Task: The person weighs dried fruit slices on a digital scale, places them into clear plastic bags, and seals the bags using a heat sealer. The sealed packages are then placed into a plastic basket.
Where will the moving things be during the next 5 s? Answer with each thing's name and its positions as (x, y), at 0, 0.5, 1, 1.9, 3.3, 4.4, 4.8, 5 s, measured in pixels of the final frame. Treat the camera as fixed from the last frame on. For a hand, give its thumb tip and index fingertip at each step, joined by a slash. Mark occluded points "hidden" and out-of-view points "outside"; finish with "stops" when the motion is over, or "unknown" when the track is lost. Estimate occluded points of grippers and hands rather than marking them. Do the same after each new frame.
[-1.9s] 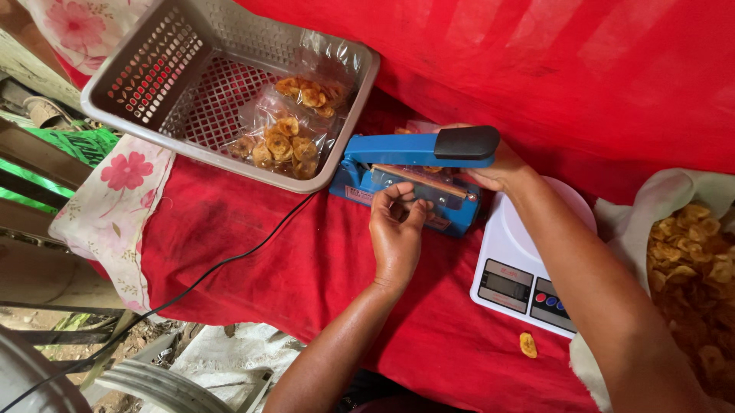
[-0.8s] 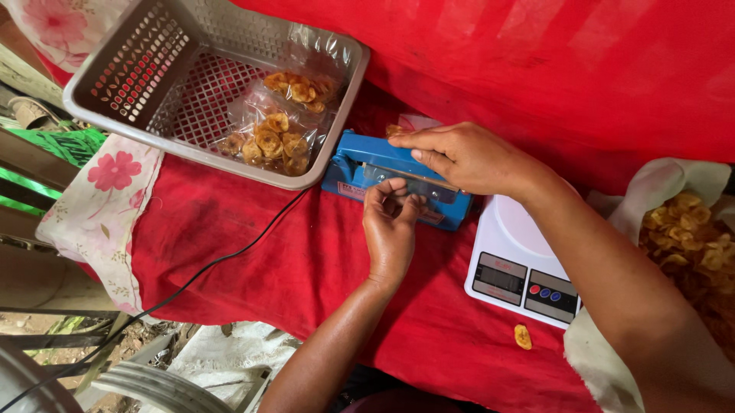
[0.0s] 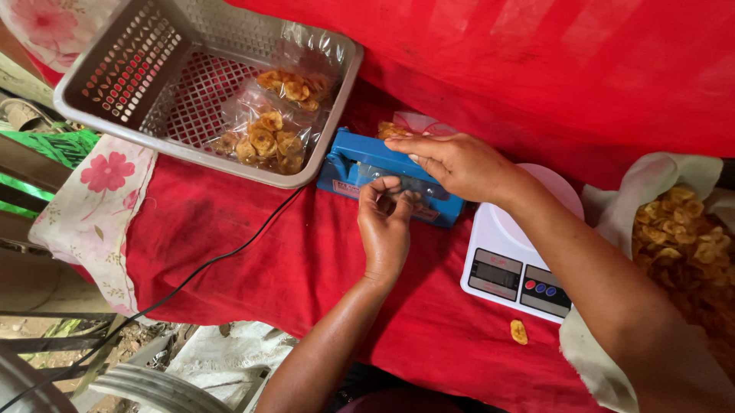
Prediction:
blue heat sealer lever with black grip: (400, 158) (398, 159) (398, 159) (399, 158) (397, 158) (408, 137) stops
clear bag filled with banana chips: (401, 145) (399, 144) (400, 144) (400, 144) (398, 143) (403, 168) (503, 175) (553, 157)
left hand: (408, 192)/(396, 183) (407, 192)/(396, 184) (406, 192)/(397, 184) (408, 191)/(398, 185) (409, 191)/(400, 185) (413, 188)/(406, 177) (517, 187)/(516, 162) (548, 192)/(526, 149)
right hand: (417, 162)/(391, 141) (416, 160)/(390, 141) (415, 158)/(390, 141) (416, 161)/(390, 144) (417, 160)/(390, 141) (505, 110)/(497, 65) (516, 167)/(501, 157) (579, 136)/(565, 131)

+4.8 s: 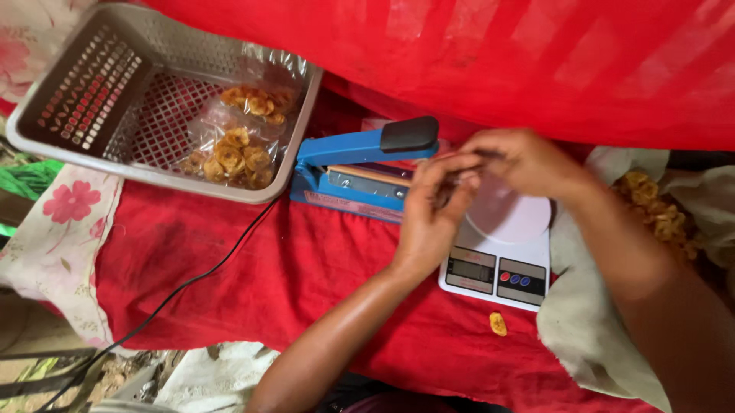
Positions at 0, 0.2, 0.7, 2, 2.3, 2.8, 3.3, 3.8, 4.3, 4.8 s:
clear bag filled with banana chips: (462, 174) (505, 154) (517, 153) (502, 164) stops
left hand: (474, 185)/(471, 161) (502, 187)/(478, 148) (508, 162)/(505, 146) (485, 153)/(491, 147) (459, 143)/(488, 144) (489, 160)/(491, 150) (485, 159)/(489, 151) (475, 147)/(485, 143) (469, 146)/(480, 152) (488, 157)/(492, 151)
right hand: (475, 165)/(460, 157) (529, 131)/(516, 127) (521, 169)/(512, 150) (511, 163)/(504, 155) (521, 156)/(511, 150) (508, 164)/(500, 154) (507, 166)/(499, 156) (517, 157)/(511, 150) (507, 168)/(502, 152) (507, 166)/(502, 161)

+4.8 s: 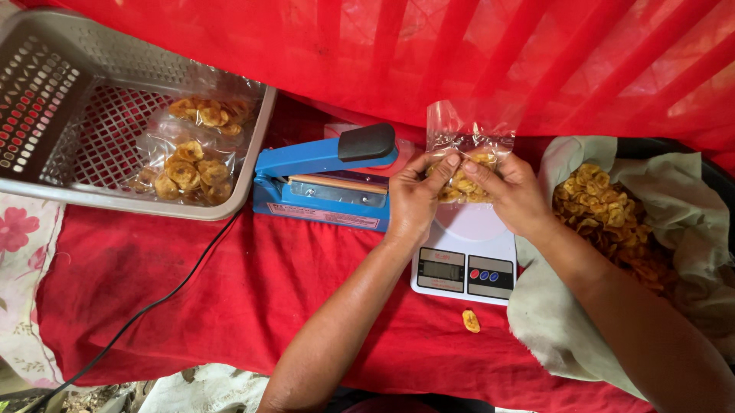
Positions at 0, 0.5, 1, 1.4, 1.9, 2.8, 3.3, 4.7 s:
clear bag filled with banana chips: (467, 162) (463, 164) (467, 167) (468, 168) (509, 118) (128, 156) stops
left hand: (452, 159)/(456, 153) (456, 164)/(456, 147) (454, 162)/(462, 154) (454, 162)/(461, 158) (443, 152)/(467, 148) (439, 163)/(454, 185) (432, 160)/(443, 181) (480, 190)/(477, 199)
right hand: (472, 167)/(467, 162) (471, 167)/(464, 166) (469, 167)/(464, 164) (469, 168)/(462, 164) (525, 105)/(521, 93) (399, 152)/(396, 148) (364, 150)/(364, 143) (415, 154)/(410, 149)

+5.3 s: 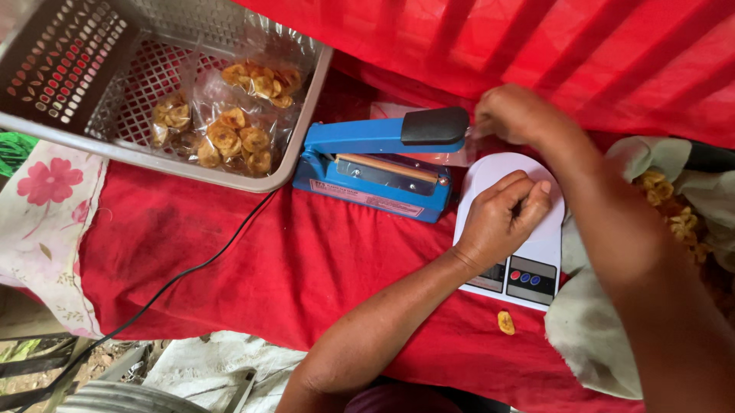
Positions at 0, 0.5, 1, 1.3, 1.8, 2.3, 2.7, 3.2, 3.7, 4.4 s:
empty clear plastic bag: (457, 143) (543, 92) (523, 129) (565, 153) (532, 192) (552, 212) (577, 182) (617, 177) (619, 169) (622, 161)
left hand: (546, 189)/(535, 197) (530, 169)/(513, 145) (516, 161)/(521, 162) (543, 191)/(546, 189) (524, 157)/(517, 176) (551, 149)/(550, 146) (567, 175)/(556, 159) (579, 196)/(573, 189) (583, 199)/(578, 187) (583, 201)/(582, 187)
right hand: (478, 136)/(481, 128) (589, 116)/(570, 130) (638, 148)/(552, 153) (609, 122)/(589, 112) (533, 144)/(543, 163) (575, 144)/(564, 144) (638, 146)/(637, 139) (663, 179)/(659, 173) outside (655, 277)/(683, 246)

